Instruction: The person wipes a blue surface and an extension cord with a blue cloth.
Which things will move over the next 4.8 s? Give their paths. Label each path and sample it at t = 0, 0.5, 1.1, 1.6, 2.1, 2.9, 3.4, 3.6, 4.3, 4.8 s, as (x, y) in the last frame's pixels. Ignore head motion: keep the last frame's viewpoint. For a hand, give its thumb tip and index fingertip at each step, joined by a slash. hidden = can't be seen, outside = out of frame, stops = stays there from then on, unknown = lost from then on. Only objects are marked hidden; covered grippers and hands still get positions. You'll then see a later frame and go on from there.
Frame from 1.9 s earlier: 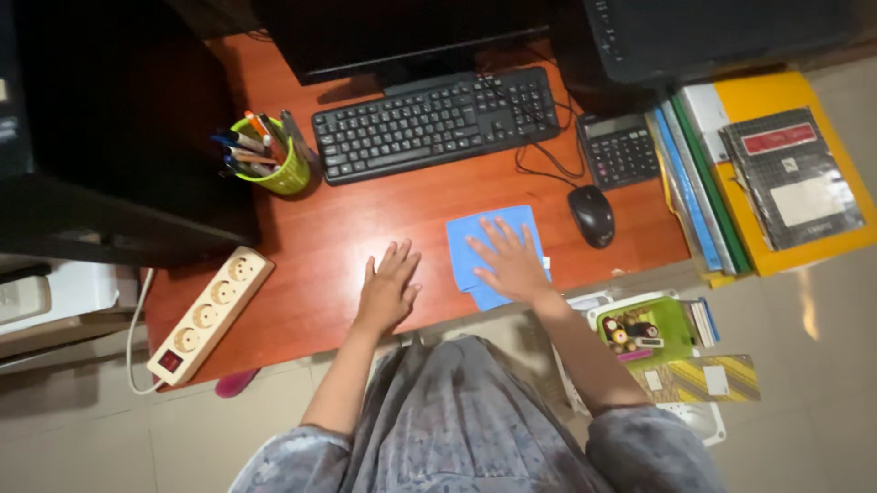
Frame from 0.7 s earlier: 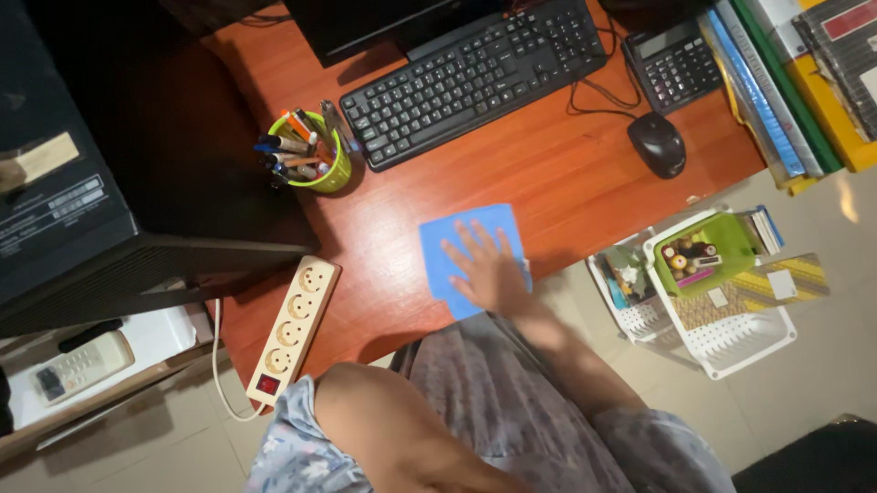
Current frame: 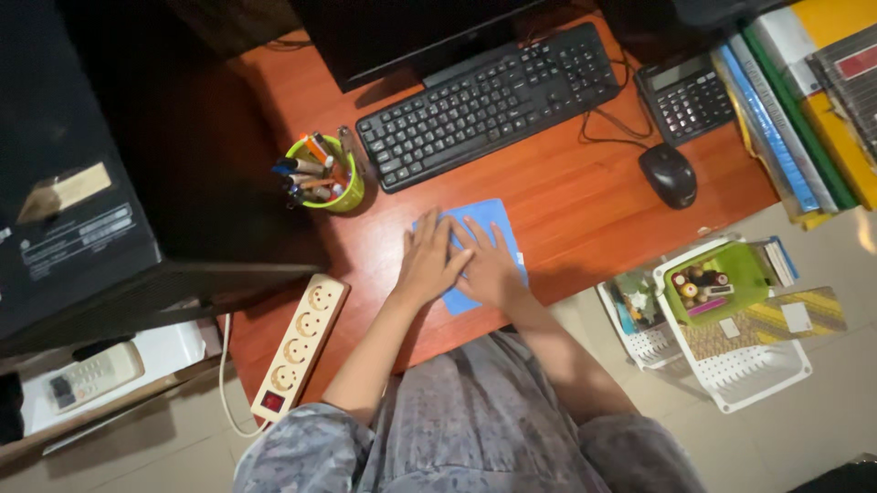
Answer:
blue cloth: (470, 255) (523, 213) (584, 206) (616, 224) (571, 257) (564, 233) (564, 233) (560, 229) (482, 242) (547, 222)
left hand: (473, 252)/(452, 213) (457, 259)/(437, 218) (508, 256)/(485, 220) (500, 251)/(480, 219) (500, 252)/(479, 220) (502, 252)/(481, 220) (506, 253)/(483, 221) (510, 252)/(487, 219) (428, 259)/(401, 229) (444, 190)/(432, 141)
right hand: (459, 271)/(452, 233) (493, 224)/(504, 184) (550, 220)/(563, 182) (589, 244)/(590, 202) (553, 285)/(544, 242) (658, 189)/(691, 154) (588, 224)/(594, 194) (540, 262)/(522, 227) (456, 269)/(444, 232) (512, 236)/(522, 200)

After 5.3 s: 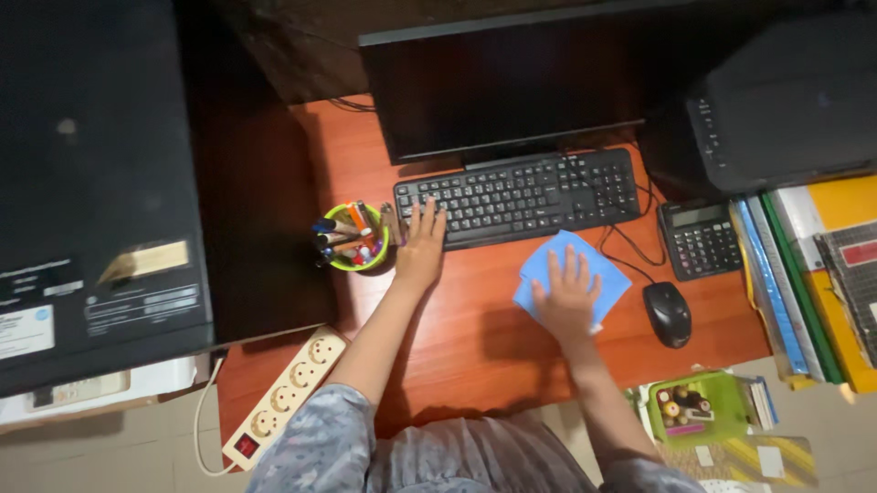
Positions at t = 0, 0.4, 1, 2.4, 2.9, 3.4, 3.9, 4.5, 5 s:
blue cloth: (570, 283) (513, 313) (489, 330) (481, 371) (557, 370) (621, 355) (581, 349) (548, 323) (498, 341)
left hand: (433, 242)/(441, 210) (444, 277)/(436, 240) (435, 313)/(426, 277) (431, 327)/(428, 290) (446, 339)/(438, 298) (504, 360)/(502, 317) (512, 359)/(508, 316) (468, 385)/(470, 346) (346, 405)/(347, 377)
right hand: (534, 284)/(552, 252) (487, 337)/(481, 300) (459, 350)/(464, 310) (441, 378)/(462, 340) (520, 376)/(540, 339) (580, 349)/(610, 322) (544, 364)/(555, 323) (508, 328)/(531, 293) (457, 346)/(477, 308)

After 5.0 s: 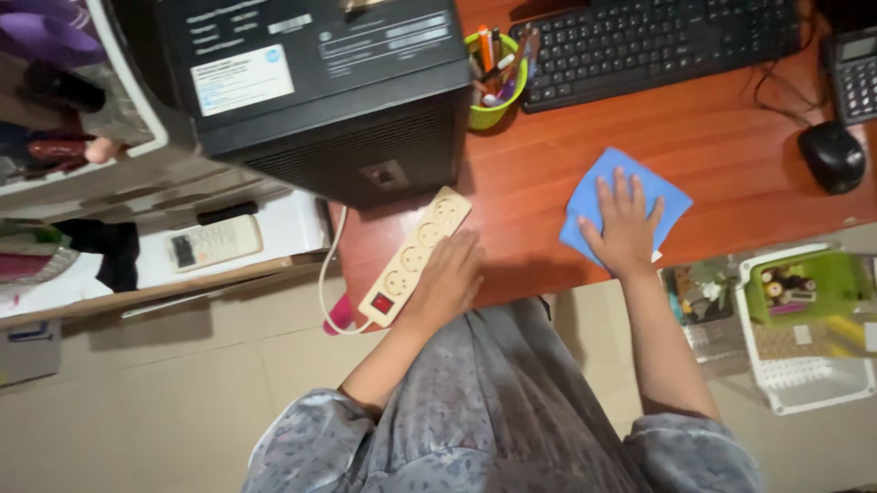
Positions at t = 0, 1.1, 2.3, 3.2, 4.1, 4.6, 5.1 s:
blue cloth: (625, 210) (512, 238) (403, 324) (531, 209) (435, 339) (426, 328) (453, 260)
cream extension cord power strip: (415, 256) (425, 248) (415, 255) (421, 249) (359, 395) (359, 292) (349, 255)
left hand: (477, 278)/(479, 249) (422, 303)/(394, 241) (384, 312)/(380, 264) (398, 309)/(383, 257) (292, 349)/(317, 348) (281, 334)/(299, 271) (286, 315)/(296, 249)
right hand: (576, 221)/(597, 179) (478, 250)/(491, 210) (409, 348)/(401, 326) (532, 198)/(550, 178) (463, 340)/(458, 324) (428, 305)/(426, 305) (409, 243)/(436, 221)

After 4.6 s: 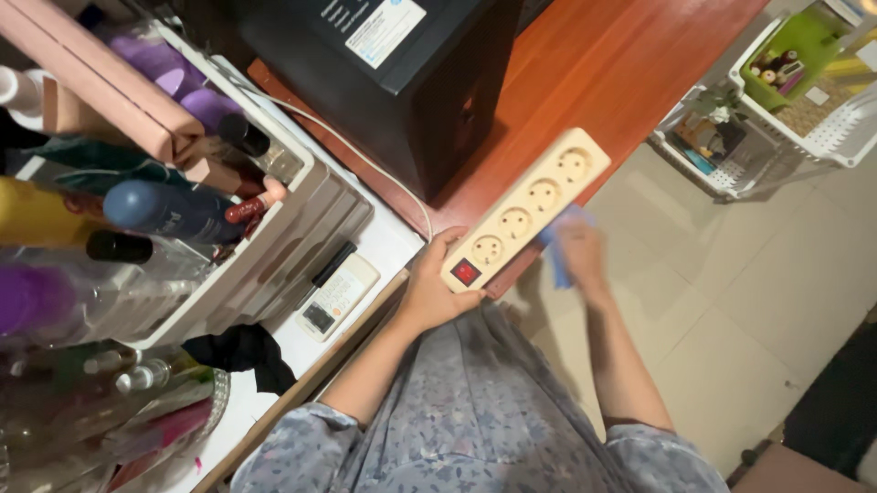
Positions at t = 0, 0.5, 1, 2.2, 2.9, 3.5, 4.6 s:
blue cloth: (565, 242) (546, 176) (490, 234) (545, 191) (548, 193) (514, 230) (541, 188)
cream extension cord power strip: (526, 211) (488, 199) (490, 189) (491, 184) (495, 184) (491, 185) (631, 254)
left hand: (480, 292)/(464, 230) (470, 279)/(440, 225) (479, 265)/(444, 217) (482, 254)/(451, 210) (483, 254)/(455, 208) (480, 255)/(452, 209) (582, 269)/(617, 249)
right hand: (555, 221)/(549, 227) (502, 186)/(512, 156) (474, 267)/(460, 229) (508, 210)/(515, 177) (517, 214)/(520, 182) (482, 262)/(478, 220) (665, 266)/(671, 228)

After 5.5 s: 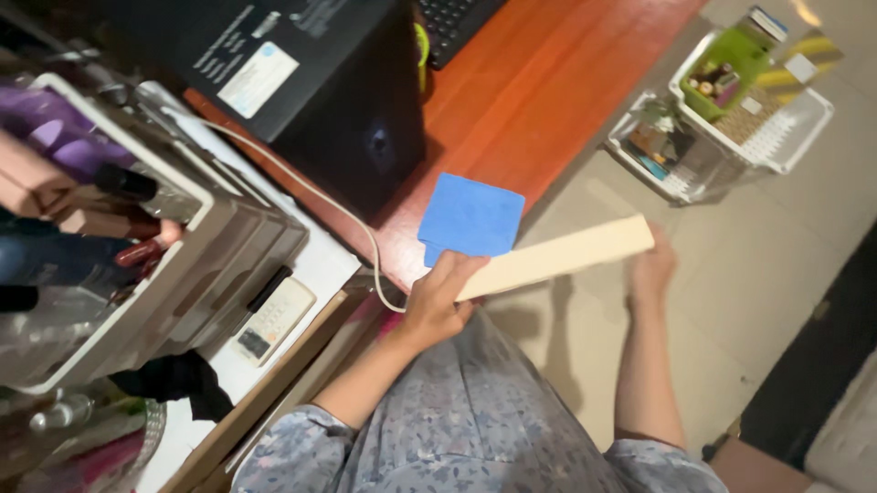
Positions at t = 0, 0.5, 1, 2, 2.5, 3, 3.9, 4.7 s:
blue cloth: (470, 220) (458, 208) (440, 240) (435, 294) (479, 248) (462, 265) (514, 178) (439, 287)
cream extension cord power strip: (551, 259) (457, 226) (427, 215) (429, 229) (435, 229) (433, 223) (437, 209) (436, 209)
left hand: (467, 297)/(484, 257) (430, 304)/(408, 252) (407, 293)/(382, 246) (409, 296)/(388, 252) (417, 296)/(395, 252) (418, 291)/(394, 247) (424, 277)/(399, 234) (421, 278)/(398, 237)
right hand: (639, 231)/(627, 221) (449, 225)/(440, 194) (415, 259)/(415, 228) (420, 324)/(416, 287) (454, 255)/(460, 219) (432, 282)/(434, 245) (487, 191)/(500, 157) (419, 313)/(416, 289)

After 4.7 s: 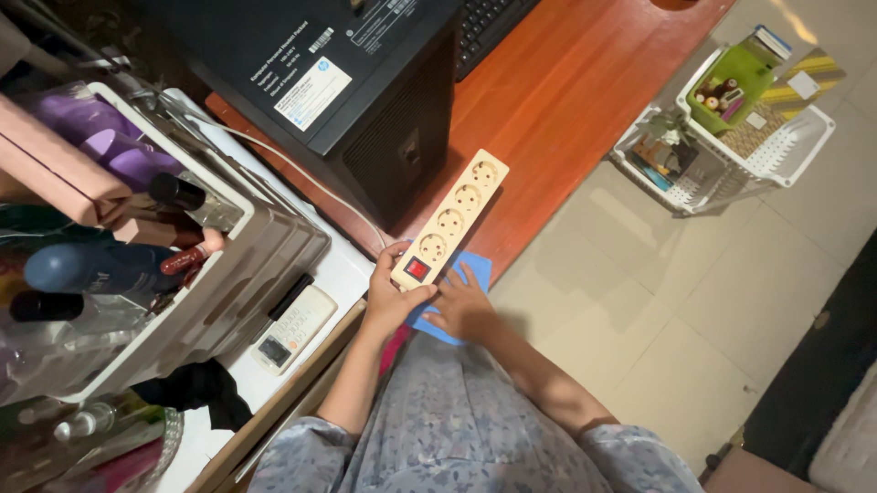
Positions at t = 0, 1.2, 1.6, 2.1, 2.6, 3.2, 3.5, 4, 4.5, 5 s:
blue cloth: (451, 297) (446, 252) (461, 277) (515, 221) (538, 188) (515, 230) (507, 243) (537, 190) (545, 163) (531, 205)
cream extension cord power strip: (451, 220) (436, 234) (438, 232) (452, 223) (452, 216) (452, 215) (457, 213) (460, 209) (462, 208) (472, 203)
left hand: (433, 288)/(412, 246) (421, 300)/(398, 260) (426, 295)/(405, 258) (445, 284)/(419, 250) (452, 276)/(423, 246) (454, 272)/(420, 254) (457, 272)/(426, 254) (461, 271)/(428, 251) (471, 268)/(429, 238) (502, 255)/(484, 210)
right hand: (427, 321)/(424, 296) (409, 274)/(415, 239) (434, 295)/(431, 264) (485, 232)/(496, 196) (513, 194)/(526, 159) (484, 244)/(499, 207) (479, 267)/(486, 226) (511, 205)/(522, 165) (520, 172)/(535, 135) (503, 229)/(512, 188)

